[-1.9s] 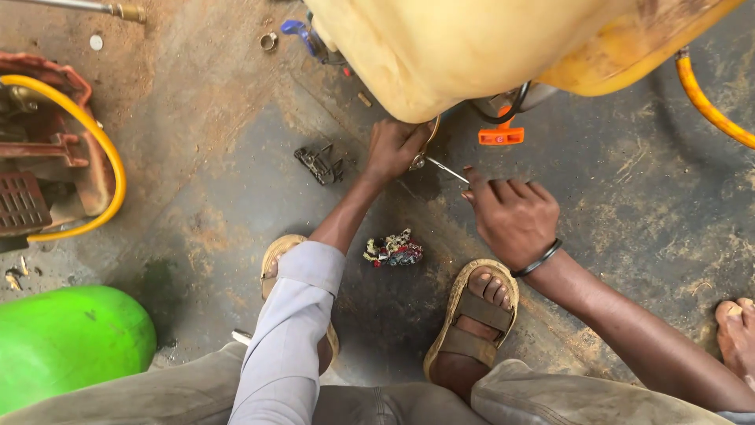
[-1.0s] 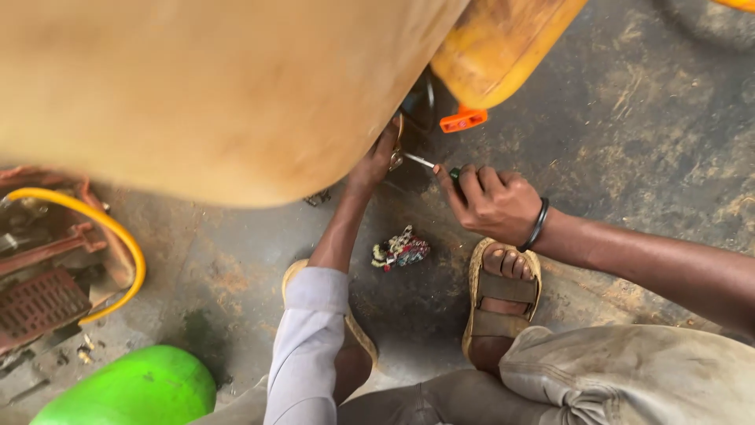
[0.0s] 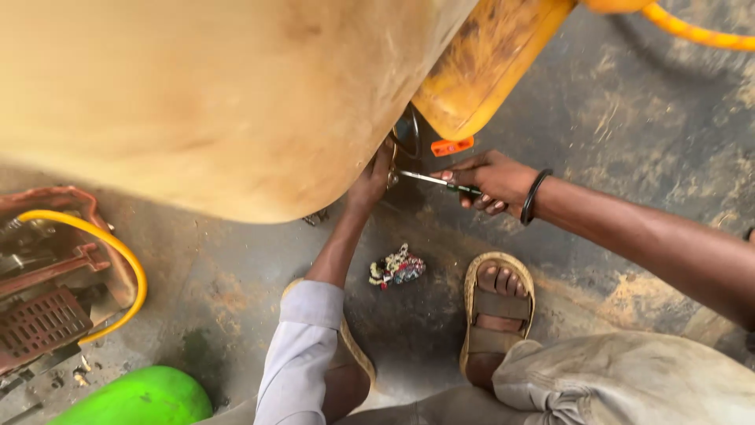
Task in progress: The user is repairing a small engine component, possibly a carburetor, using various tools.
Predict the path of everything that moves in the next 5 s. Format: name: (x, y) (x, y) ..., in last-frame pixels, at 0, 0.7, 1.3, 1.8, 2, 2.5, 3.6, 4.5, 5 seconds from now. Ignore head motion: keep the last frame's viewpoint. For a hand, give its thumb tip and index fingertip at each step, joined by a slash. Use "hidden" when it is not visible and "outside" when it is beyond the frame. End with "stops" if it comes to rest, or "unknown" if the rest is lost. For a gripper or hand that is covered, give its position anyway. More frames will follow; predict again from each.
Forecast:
green-handled screwdriver: (446, 183) (437, 178) (434, 184) (462, 174) (455, 182) (440, 182) (444, 180) (439, 175) (450, 175)
small metal carburetor: (390, 178) (388, 177) (386, 184) (390, 161) (389, 162) (388, 165) (391, 164) (392, 164) (397, 164)
left hand: (386, 144)/(389, 150) (379, 151)/(386, 157) (383, 150)/(375, 155) (383, 122)/(386, 143) (384, 122)/(386, 144) (381, 125)/(389, 146) (383, 123)/(385, 146) (386, 126)/(386, 149) (392, 125)/(388, 147)
right hand: (446, 182)/(433, 159) (461, 194)/(438, 175) (459, 184)/(432, 176) (462, 185)/(457, 170) (460, 193)/(455, 179) (451, 195)/(444, 183) (452, 173)/(475, 186) (450, 174)/(473, 188) (445, 190)/(473, 181)

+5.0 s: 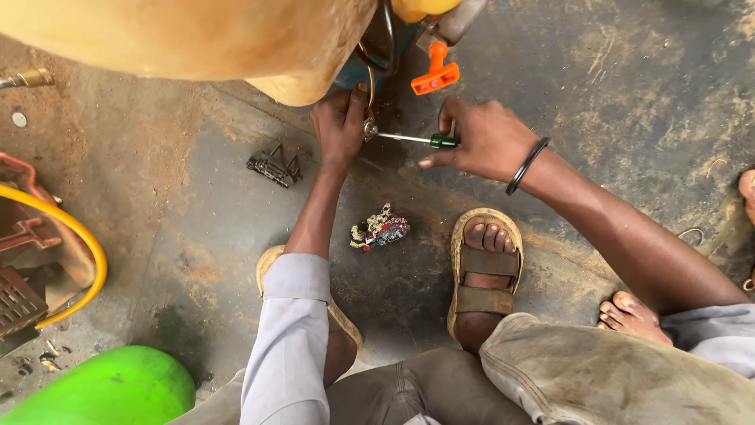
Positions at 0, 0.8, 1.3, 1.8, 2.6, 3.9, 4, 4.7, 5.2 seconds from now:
green-handled screwdriver: (427, 141) (429, 143) (428, 143) (430, 149) (428, 151) (413, 177) (416, 174) (411, 168) (410, 166)
small metal carburetor: (369, 129) (369, 131) (371, 131) (374, 135) (373, 135) (360, 159) (364, 156) (363, 154) (370, 154)
left hand: (361, 83)/(359, 109) (359, 87)/(362, 112) (361, 88)/(365, 108) (364, 94)/(364, 114) (363, 95)/(365, 93) (356, 125)/(358, 134) (359, 125)/(361, 140) (359, 126)/(356, 124) (364, 127)/(363, 126)
right hand: (421, 158)/(453, 147) (426, 161)/(453, 139) (425, 156)/(452, 141) (436, 148)/(462, 159) (430, 153)/(457, 152) (421, 171)/(412, 173) (416, 196)/(413, 180) (418, 183)/(411, 168) (437, 188)/(412, 166)

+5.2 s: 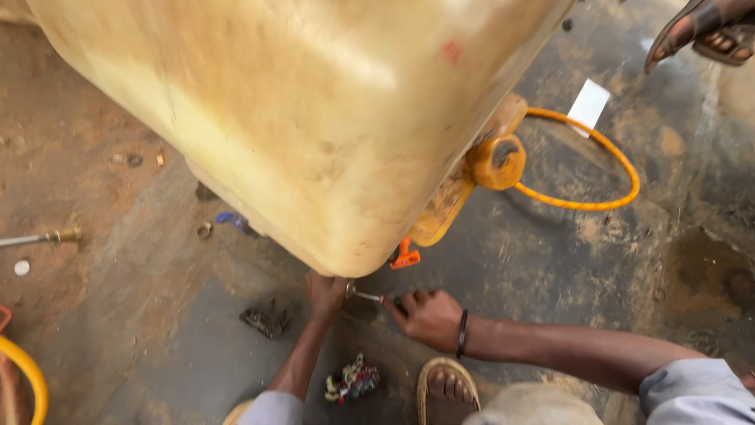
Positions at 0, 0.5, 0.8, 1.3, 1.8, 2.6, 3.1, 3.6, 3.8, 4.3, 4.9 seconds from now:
green-handled screwdriver: (385, 300) (396, 303) (395, 305) (385, 297) (384, 294) (365, 294) (362, 296) (366, 291) (376, 287) (389, 276) (387, 275)
small metal carburetor: (349, 289) (351, 289) (356, 294) (362, 276) (358, 273) (351, 273) stops
left hand: (346, 267)/(344, 266) (351, 263)/(348, 261) (352, 269)/(352, 267) (348, 260)/(349, 261) (344, 260)/(347, 264) (334, 241)/(347, 259) (336, 241)/(347, 260) (335, 244)/(347, 261) (333, 242)/(344, 260) (337, 243)/(345, 260) (336, 250)/(342, 265)
right hand: (408, 319)/(387, 300) (407, 324)/(396, 301) (417, 317)/(393, 302) (407, 303)/(378, 296) (402, 306)/(377, 296) (375, 305)/(366, 292) (376, 305)/(364, 296) (375, 291)/(365, 290) (378, 283)/(377, 270) (390, 296)/(404, 269) (393, 283)/(406, 273)

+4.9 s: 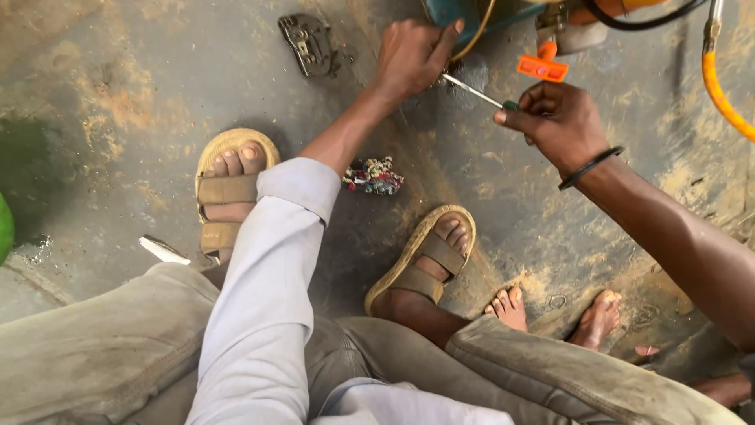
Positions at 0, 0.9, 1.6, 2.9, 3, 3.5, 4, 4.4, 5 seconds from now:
green-handled screwdriver: (498, 105) (504, 100) (499, 113) (498, 126) (496, 124) (491, 126) (498, 115) (495, 101) (496, 111)
left hand: (459, 25)/(436, 53) (465, 19)/(439, 54) (466, 23)/(440, 55) (463, 35)/(446, 62) (455, 32)/(443, 59) (458, 32)/(444, 60) (455, 26)/(435, 49) (446, 27)/(430, 52) (440, 31)/(427, 52)
right hand: (503, 119)/(518, 118) (512, 103)/(515, 112) (497, 121)/(510, 126) (503, 129)/(483, 133) (494, 153)/(495, 130) (499, 137)/(492, 126) (508, 104)/(487, 98) (504, 127)/(502, 103) (487, 137)/(498, 100)

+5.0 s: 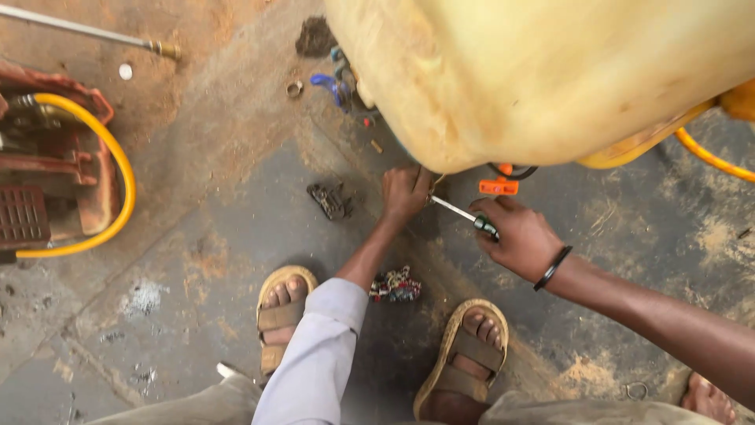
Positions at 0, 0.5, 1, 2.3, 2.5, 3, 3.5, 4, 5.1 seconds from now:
green-handled screwdriver: (472, 218) (469, 211) (478, 220) (469, 229) (474, 225) (473, 232) (475, 237) (481, 221) (474, 224)
left hand: (429, 166)/(426, 180) (437, 171)/(428, 181) (437, 167)/(433, 175) (441, 172)/(433, 187) (443, 173)/(436, 187) (444, 172)/(434, 188) (440, 173)/(428, 187) (443, 164)/(436, 180) (439, 158)/(437, 160)
right hand: (473, 238)/(469, 211) (493, 227)/(467, 209) (475, 239)/(473, 217) (484, 246)/(467, 227) (488, 247)/(466, 225) (480, 238)/(472, 224) (482, 229)/(467, 227) (479, 231)/(479, 215) (493, 239)/(470, 207)

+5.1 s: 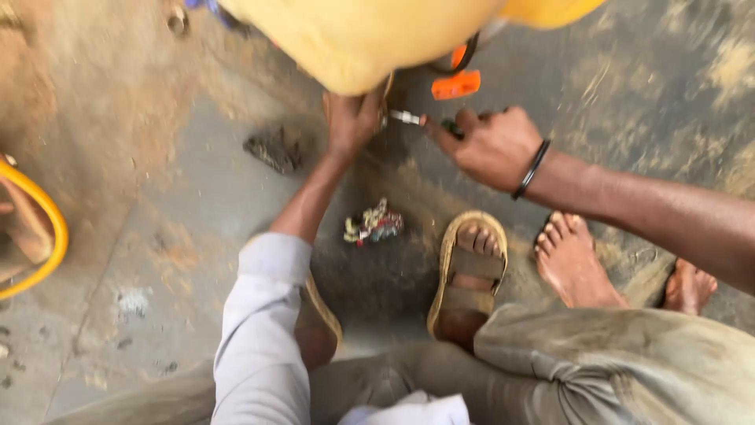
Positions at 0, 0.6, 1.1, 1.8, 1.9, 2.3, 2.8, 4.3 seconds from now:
green-handled screwdriver: (436, 125) (439, 121) (421, 133) (418, 131) (422, 130) (422, 129) (432, 127) (430, 122)
small metal carburetor: (382, 118) (383, 105) stops
left hand: (376, 61)/(376, 66) (375, 61)/(369, 88) (367, 56)/(375, 88) (371, 58)/(376, 89) (370, 59)/(376, 89) (372, 61)/(376, 93) (372, 54)/(375, 83) (370, 59)/(370, 94)
right hand: (461, 135)/(427, 107) (440, 138)/(431, 118) (427, 147)/(421, 129) (423, 147)/(418, 128) (428, 146)/(422, 129) (430, 146)/(422, 128) (431, 122)/(425, 108) (436, 141)/(434, 109)

